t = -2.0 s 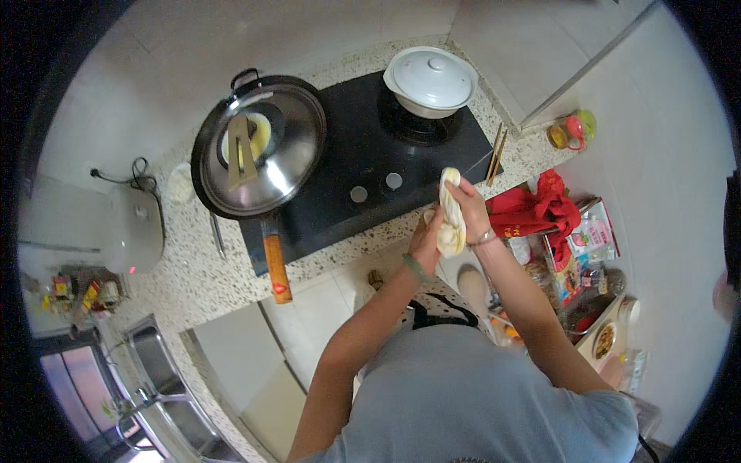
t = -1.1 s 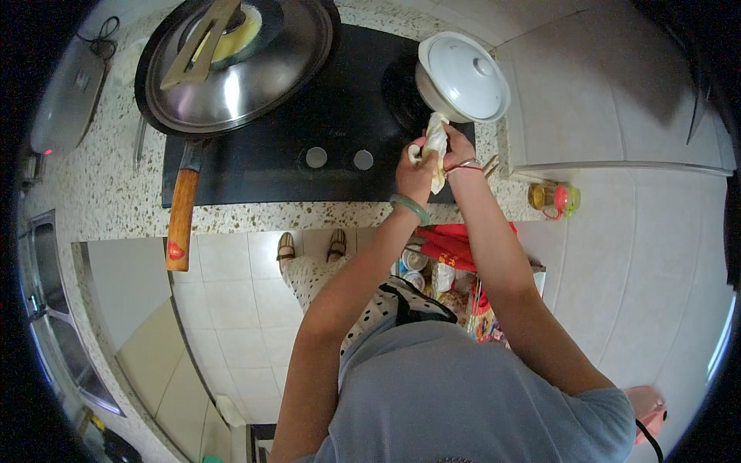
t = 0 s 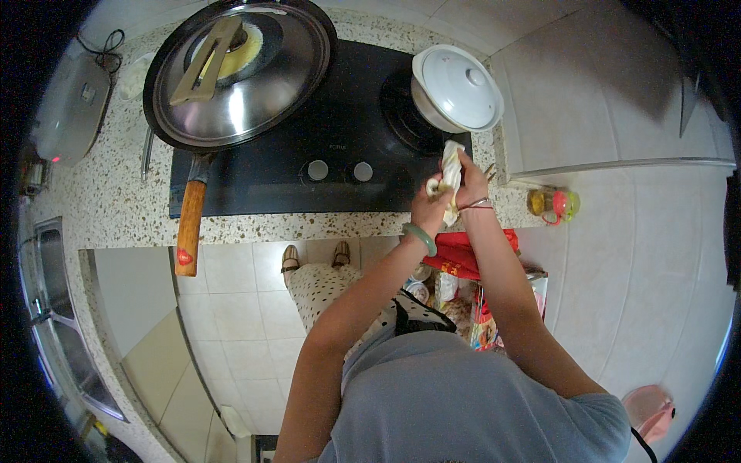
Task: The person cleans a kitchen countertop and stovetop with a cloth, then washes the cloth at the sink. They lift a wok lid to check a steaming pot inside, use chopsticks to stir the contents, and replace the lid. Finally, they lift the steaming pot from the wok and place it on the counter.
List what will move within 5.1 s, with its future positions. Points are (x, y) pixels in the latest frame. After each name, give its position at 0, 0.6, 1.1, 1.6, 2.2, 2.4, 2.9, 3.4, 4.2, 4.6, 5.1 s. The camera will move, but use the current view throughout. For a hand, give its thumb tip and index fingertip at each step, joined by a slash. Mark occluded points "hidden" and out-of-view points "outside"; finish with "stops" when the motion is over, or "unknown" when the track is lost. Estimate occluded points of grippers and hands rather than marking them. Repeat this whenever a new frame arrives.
pale yellow cleaning cloth: (449, 178) (438, 154) (432, 161) (461, 168) (439, 158) (472, 178) (448, 158) (451, 162) (464, 202) (451, 185) (411, 165)
left hand: (449, 187)/(442, 174) (440, 167)/(433, 155) (435, 176)/(427, 163) (458, 178)/(451, 164) (440, 171)/(433, 157) (468, 194)/(464, 180) (449, 185)/(442, 171) (450, 189)/(444, 175) (459, 200)/(451, 201) (446, 173)/(454, 172) (404, 142)/(420, 140)
right hand: (459, 149)/(449, 147) (446, 130)/(437, 129) (437, 130)/(430, 134) (471, 145)/(462, 141) (446, 128)/(436, 126) (481, 149)/(475, 144) (457, 128)/(460, 129) (464, 133)/(467, 135) (483, 167)/(481, 163) (452, 150)/(461, 133) (410, 109)/(412, 87)

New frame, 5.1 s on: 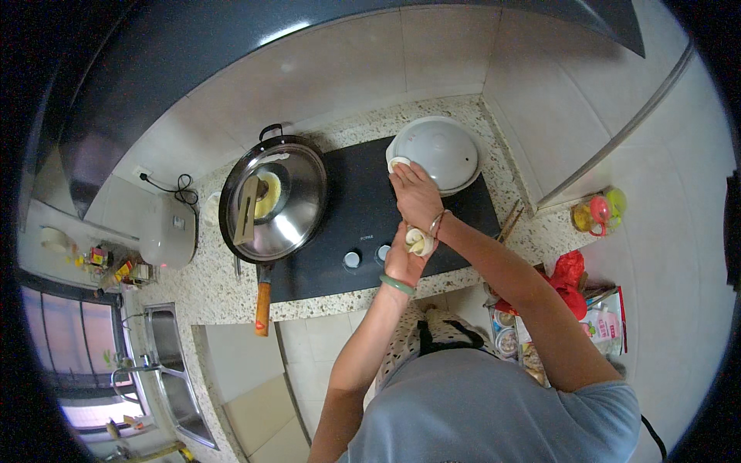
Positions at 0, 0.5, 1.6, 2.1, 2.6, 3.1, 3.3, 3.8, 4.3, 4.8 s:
pale yellow cleaning cloth: (416, 238) (403, 237) (491, 238) (503, 193) (498, 173) (489, 151) (493, 150) (490, 146) (458, 130) (491, 149)
left hand: (401, 223)/(418, 215) (389, 215)/(404, 209) (468, 237)/(470, 231) (510, 219)/(500, 210) (514, 200)/(510, 192) (507, 170)/(505, 163) (511, 172)/(509, 165) (510, 162)/(508, 153) (478, 140)/(478, 135) (513, 156)/(514, 150)
right hand: (401, 193)/(395, 175) (388, 183)/(388, 167) (517, 216)/(510, 213) (489, 158)/(493, 150) (470, 137)/(471, 129) (452, 113)/(456, 106) (458, 120)/(459, 112) (447, 120)/(445, 114) (410, 128)/(405, 124) (451, 124)/(452, 119)

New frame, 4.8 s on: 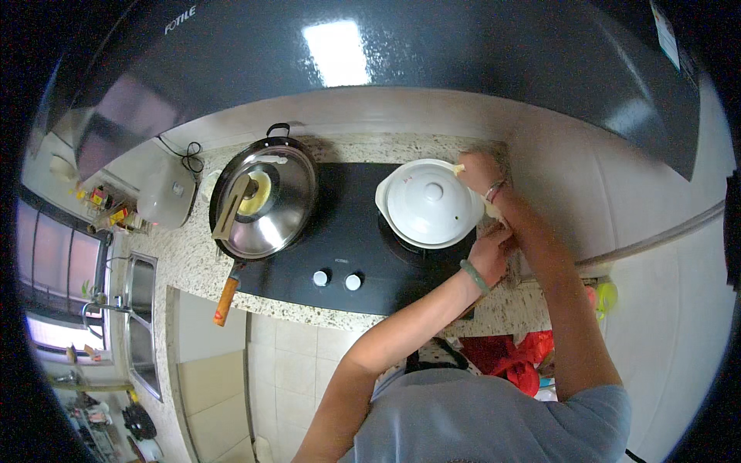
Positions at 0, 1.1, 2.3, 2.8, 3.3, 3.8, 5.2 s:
pale yellow cleaning cloth: (491, 210) (387, 222) (420, 314) (395, 304) (367, 267) (372, 213) (377, 189)
left hand: (508, 227)/(513, 220) (379, 214)/(389, 208) (405, 304)/(415, 293) (361, 281)/(398, 277) (366, 259)/(366, 252) (373, 228)/(369, 218) (372, 206)/(370, 196)
right hand: (459, 171)/(462, 165) (384, 184)/(383, 180) (422, 294)/(419, 299) (409, 267)/(404, 280) (388, 260)/(375, 254) (383, 236)/(365, 233) (381, 224)/(370, 218)

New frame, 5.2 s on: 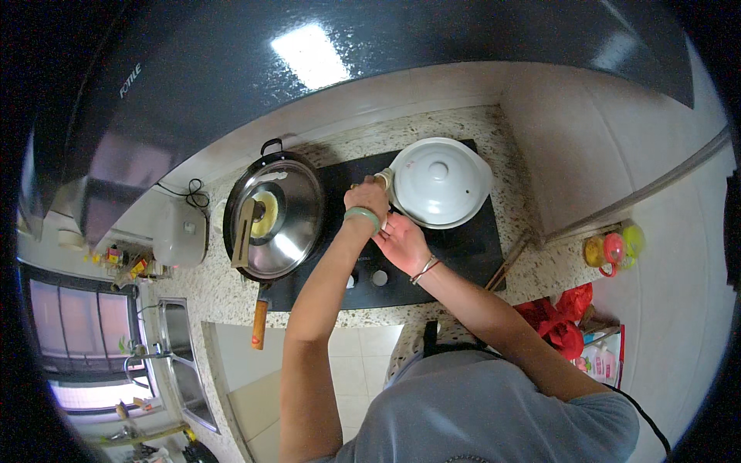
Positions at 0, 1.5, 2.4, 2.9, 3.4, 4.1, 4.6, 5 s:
pale yellow cleaning cloth: (383, 181) (440, 299) (506, 215) (495, 270) (418, 333) (305, 360) (244, 307) (254, 299)
left hand: (382, 199)/(378, 189) (396, 311)/(415, 301) (510, 238)/(503, 214) (495, 287)/(499, 276) (400, 324)/(419, 314) (292, 355)/(297, 354) (256, 309)/(245, 298) (260, 321)/(259, 308)
right hand: (395, 214)/(383, 212) (448, 275)/(433, 274) (494, 150)/(497, 153) (477, 219)/(480, 221) (410, 314)/(404, 312) (323, 354)/(329, 357) (314, 320)/(315, 322) (316, 328)/(316, 327)

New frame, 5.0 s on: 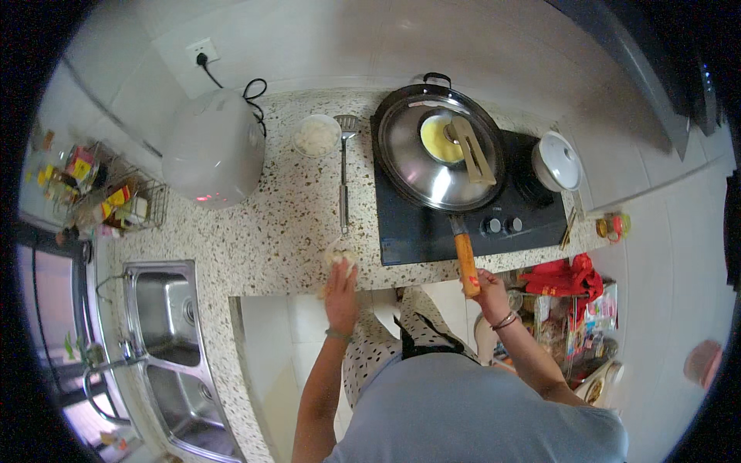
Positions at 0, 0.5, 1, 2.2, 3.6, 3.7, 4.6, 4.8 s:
pale yellow cleaning cloth: (339, 257) (304, 255) (301, 255) (303, 256) (301, 252) (301, 250) (313, 256) (319, 254)
steel wok lid with handle: (441, 149) (441, 149) (435, 149) (471, 121) (500, 115) (494, 113) (475, 120) (463, 128)
left hand: (346, 287)/(353, 267) (325, 271)/(321, 252) (322, 271)/(320, 251) (322, 267)/(319, 249) (319, 270)/(318, 251) (319, 271)/(319, 252) (329, 282)/(332, 262) (324, 285)/(337, 264)
right hand: (476, 272)/(471, 273) (468, 167)/(493, 147) (462, 157)/(480, 132) (528, 125)/(527, 129) (558, 141)/(551, 142) (554, 137)/(548, 139) (530, 134)/(526, 126) (516, 146)/(522, 123)

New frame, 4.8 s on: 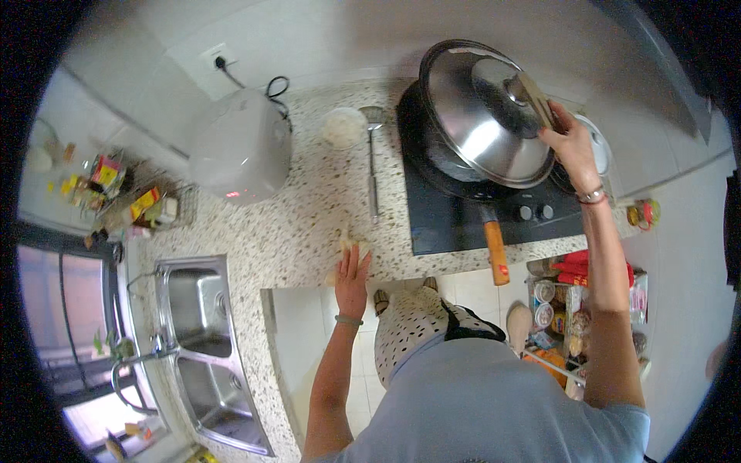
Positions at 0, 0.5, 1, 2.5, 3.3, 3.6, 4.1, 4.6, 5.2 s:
pale yellow cleaning cloth: (351, 244) (250, 287) (250, 358) (359, 249) (369, 264) (375, 271) (381, 290) (385, 288) (387, 287)
steel wok lid with handle: (489, 113) (316, 231) (255, 277) (259, 263) stops
pair of wooden chopsticks: hidden hidden hidden (591, 214) (602, 220) (587, 143) (507, 106) (493, 114) (495, 112)
left hand: (357, 275)/(369, 254) (262, 299)/(252, 281) (268, 367)/(253, 354) (366, 250)/(360, 234) (366, 261)/(357, 250) (369, 268)/(361, 257) (376, 288)/(367, 277) (380, 286)/(371, 275) (381, 285)/(373, 273)
right hand: (543, 130)/(547, 106) (373, 239)/(369, 185) (268, 294)/(259, 265) (593, 239)/(596, 228) (616, 225)/(618, 218) (630, 147)/(633, 144) (533, 97)/(534, 96) (518, 103)/(518, 101) (521, 100)/(523, 96)

